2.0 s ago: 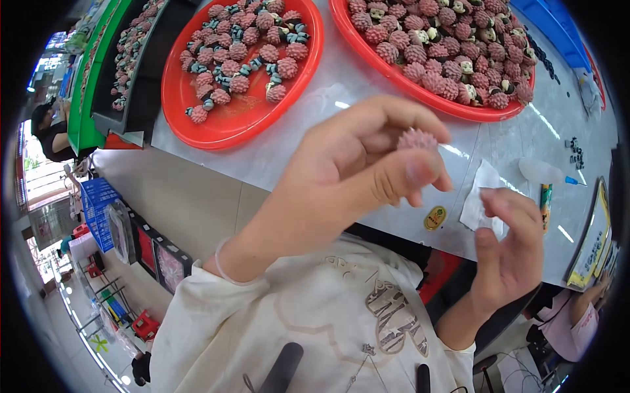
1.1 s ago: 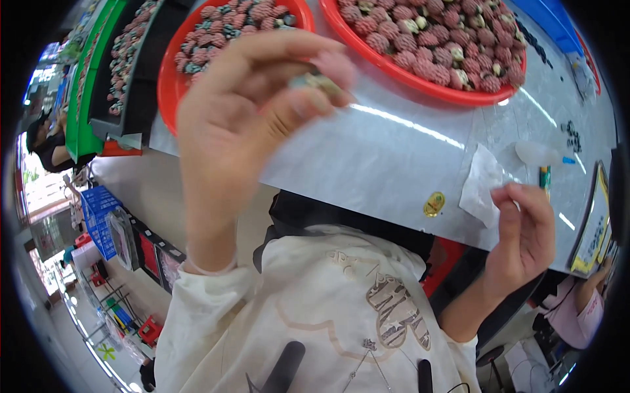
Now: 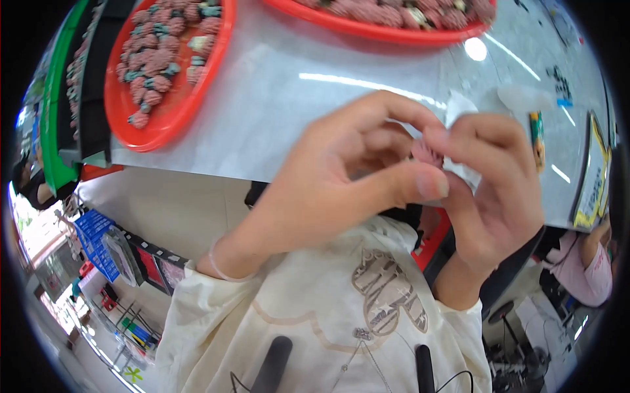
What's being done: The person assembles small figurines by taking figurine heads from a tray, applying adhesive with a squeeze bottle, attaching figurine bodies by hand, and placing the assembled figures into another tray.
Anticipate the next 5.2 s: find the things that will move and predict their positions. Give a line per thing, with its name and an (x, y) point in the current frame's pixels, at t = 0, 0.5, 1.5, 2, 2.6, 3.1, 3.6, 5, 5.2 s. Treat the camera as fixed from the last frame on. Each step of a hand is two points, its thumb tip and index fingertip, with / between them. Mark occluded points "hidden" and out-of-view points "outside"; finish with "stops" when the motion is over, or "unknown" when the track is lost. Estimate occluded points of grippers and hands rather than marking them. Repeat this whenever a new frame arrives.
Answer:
pink-haired assembled figurine: (426, 152) (193, 39) hidden hidden hidden hidden hidden hidden hidden
pink-haired assembled figurine: hidden hidden (191, 93) (195, 78) (186, 74) (190, 68) (196, 60) hidden hidden
left hand: (445, 168)/(433, 119) (180, 46)/(189, 29) (187, 82)/(182, 56) (194, 84)/(188, 63) (184, 89)/(180, 70) (175, 88)/(182, 58) (178, 77)/(192, 47) (191, 27)/(200, 11) (183, 29)/(196, 11)
right hand: (443, 182)/(455, 137) (479, 162)/(491, 136) (492, 157)/(492, 141) (491, 158)/(491, 146) (494, 165)/(494, 153) (493, 163)/(494, 151) (494, 161)/(494, 149) (505, 163)/(505, 153) (503, 162)/(503, 153)

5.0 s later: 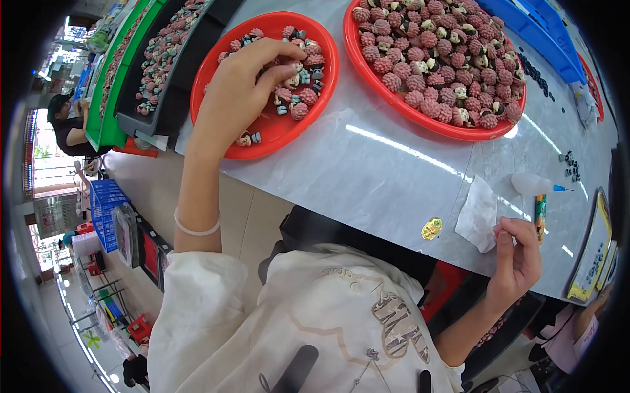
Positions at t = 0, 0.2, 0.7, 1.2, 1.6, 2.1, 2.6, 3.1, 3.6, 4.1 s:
glue squeeze bottle with blue needle tip: (534, 185) (534, 185) (534, 185) (534, 185) (534, 185) (534, 185) (532, 188) (545, 248) (538, 244) (527, 255)
pink-haired figurine head: hidden hidden hidden hidden hidden hidden (477, 143) (466, 213) (471, 218) (469, 218)
left hand: (293, 70)/(303, 58) (285, 68)/(299, 56) (309, 71)/(311, 33) (333, 21)/(336, 6) (491, 35)/(493, 17) (467, 50)/(472, 37) (479, 157)/(479, 122) (467, 223)/(460, 195) (474, 223)/(475, 197) (475, 222)/(473, 198)
right hand: (505, 231)/(506, 224) (504, 231)/(505, 223) (505, 230)/(506, 221) (515, 236)/(516, 228) (523, 247)/(524, 241) (520, 240)/(521, 232) (530, 197)/(541, 178) (541, 265)/(553, 230) (561, 262)/(550, 223) (540, 286)/(554, 242)

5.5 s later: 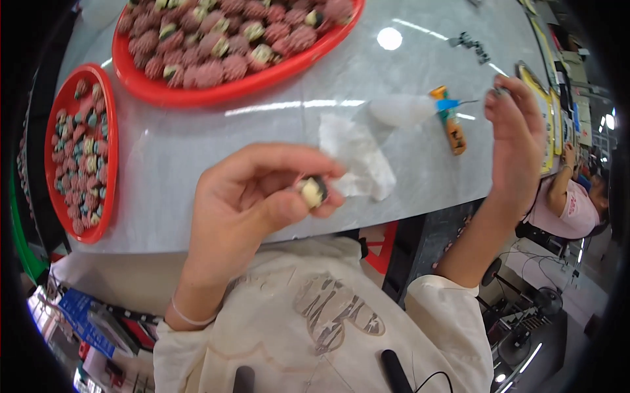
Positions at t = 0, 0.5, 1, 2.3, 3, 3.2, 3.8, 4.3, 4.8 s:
glue squeeze bottle with blue needle tip: (408, 110) (408, 110) (408, 110) (409, 114) (426, 193) (417, 188) (460, 189) (406, 82) (404, 80)
pink-haired figurine head: (312, 191) (318, 197) (320, 206) hidden hidden hidden hidden hidden hidden
small blue-grey figurine body: (500, 92) (366, 195) (348, 202) hidden hidden hidden hidden hidden hidden
pink-haired figurine head: hidden hidden hidden (207, 83) (311, 190) (314, 190) (313, 183) (310, 197) (328, 188)
left hand: (308, 199)/(321, 161) (312, 208)/(313, 156) (315, 228)/(307, 182) (188, 75)/(200, 63) (296, 196)/(318, 152) (299, 196)/(319, 155) (300, 189)/(318, 152) (303, 200)/(303, 175) (322, 199)/(322, 162)
right hand: (511, 99)/(507, 81) (371, 220)/(389, 176) (352, 203)/(368, 197) (424, 115)/(427, 87) (495, 205)/(469, 128) (494, 205)/(463, 129) (507, 220)/(503, 149) (419, 100)/(430, 79) (486, 63)/(480, 48)

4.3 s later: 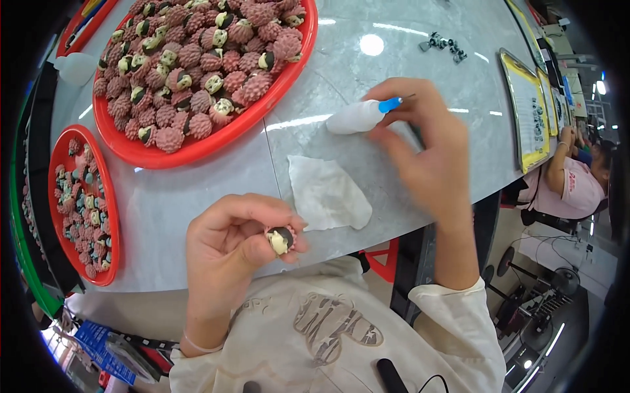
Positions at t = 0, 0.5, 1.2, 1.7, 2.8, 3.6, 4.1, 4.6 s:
glue squeeze bottle with blue needle tip: (358, 116) (355, 116) (355, 116) (355, 116) (355, 116) (355, 116) (355, 116) (341, 132)
pink-haired figurine head: (281, 240) (296, 231) (294, 240) (293, 241) (301, 244) (245, 247) hidden hidden
small blue-grey figurine body: hidden hidden (351, 228) (346, 232) (334, 239) (253, 257) hidden hidden
left hand: (270, 247)/(276, 218) (286, 245)/(292, 203) (280, 254)/(291, 200) (287, 258)/(287, 200) (294, 257)/(291, 204) (270, 306)/(262, 209) (175, 89)/(190, 59) (238, 237)/(241, 183)
right hand: (390, 119)/(398, 96) (460, 63)/(452, 48) (365, 235)/(357, 199) (360, 261)/(358, 211) (338, 260)/(350, 229) (331, 274)/(333, 234) (441, 156)/(438, 131) (374, 136)/(378, 94)

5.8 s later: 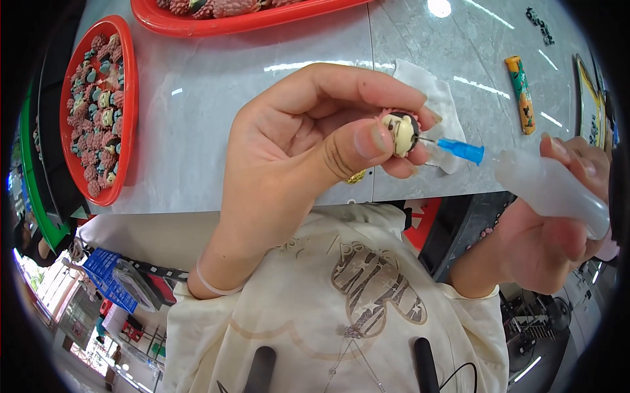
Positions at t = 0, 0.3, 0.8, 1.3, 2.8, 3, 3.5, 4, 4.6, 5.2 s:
glue squeeze bottle with blue needle tip: (543, 186) (544, 183) (503, 39) (497, 41) stops
pink-haired figurine head: (400, 133) (401, 127) (399, 139) (411, 141) (420, 146) (420, 157) (421, 158) (421, 166) (428, 155) (454, 143)
small blue-grey figurine body: hidden hidden hidden hidden (454, 157) (453, 164) (448, 163) (449, 172) (457, 160) (434, 170)
left hand: (391, 130)/(399, 92) (392, 123)/(394, 87) (390, 139)/(391, 108) (407, 144)/(410, 110) (423, 164)/(396, 106) (417, 175)/(396, 112) (419, 207)/(403, 133) (415, 197)/(401, 136) (429, 181)/(407, 93) (435, 153)/(394, 64)
right hand: (568, 226)/(573, 147) (564, 229)/(577, 147) (489, 71)/(510, 40) (540, 26)/(538, 13) (441, 195)/(481, 159) (443, 205)/(478, 164) (426, 205)/(465, 166) (429, 223)/(473, 169) (441, 206)/(477, 153) (403, 217)/(479, 118)

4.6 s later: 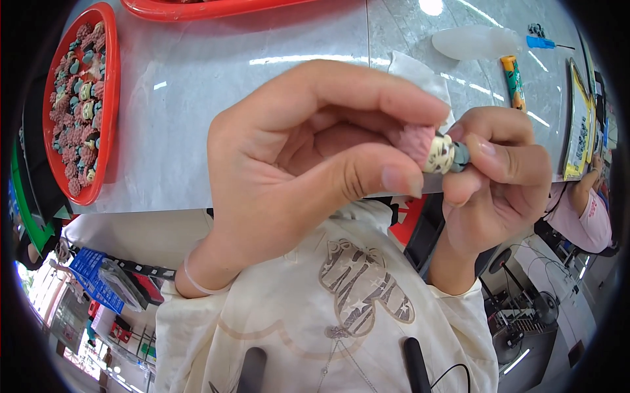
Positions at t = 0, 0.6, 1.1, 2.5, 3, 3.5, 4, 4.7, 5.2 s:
pink-haired figurine head: (429, 150) (457, 138) (465, 129) (453, 143) (453, 143) (458, 147) (450, 152) (449, 144) hidden
small blue-grey figurine body: (460, 156) (436, 166) (440, 148) (433, 169) (435, 165) (438, 163) (425, 167) (424, 160) hidden
left hand: (435, 178)/(406, 84) (443, 148)/(394, 53) (424, 164)/(416, 119) (387, 157)/(405, 128) (395, 160)/(406, 139) (405, 165)/(416, 128) (416, 180)/(400, 147) (414, 172)/(404, 138) unknown
right hand: (440, 204)/(478, 149) (400, 215)/(484, 113) (433, 168)/(504, 111) (418, 196)/(489, 127) (418, 188)/(487, 132) (440, 207)/(485, 135) (460, 190)/(473, 156) (456, 176)/(472, 151) (543, 191)/(551, 164)

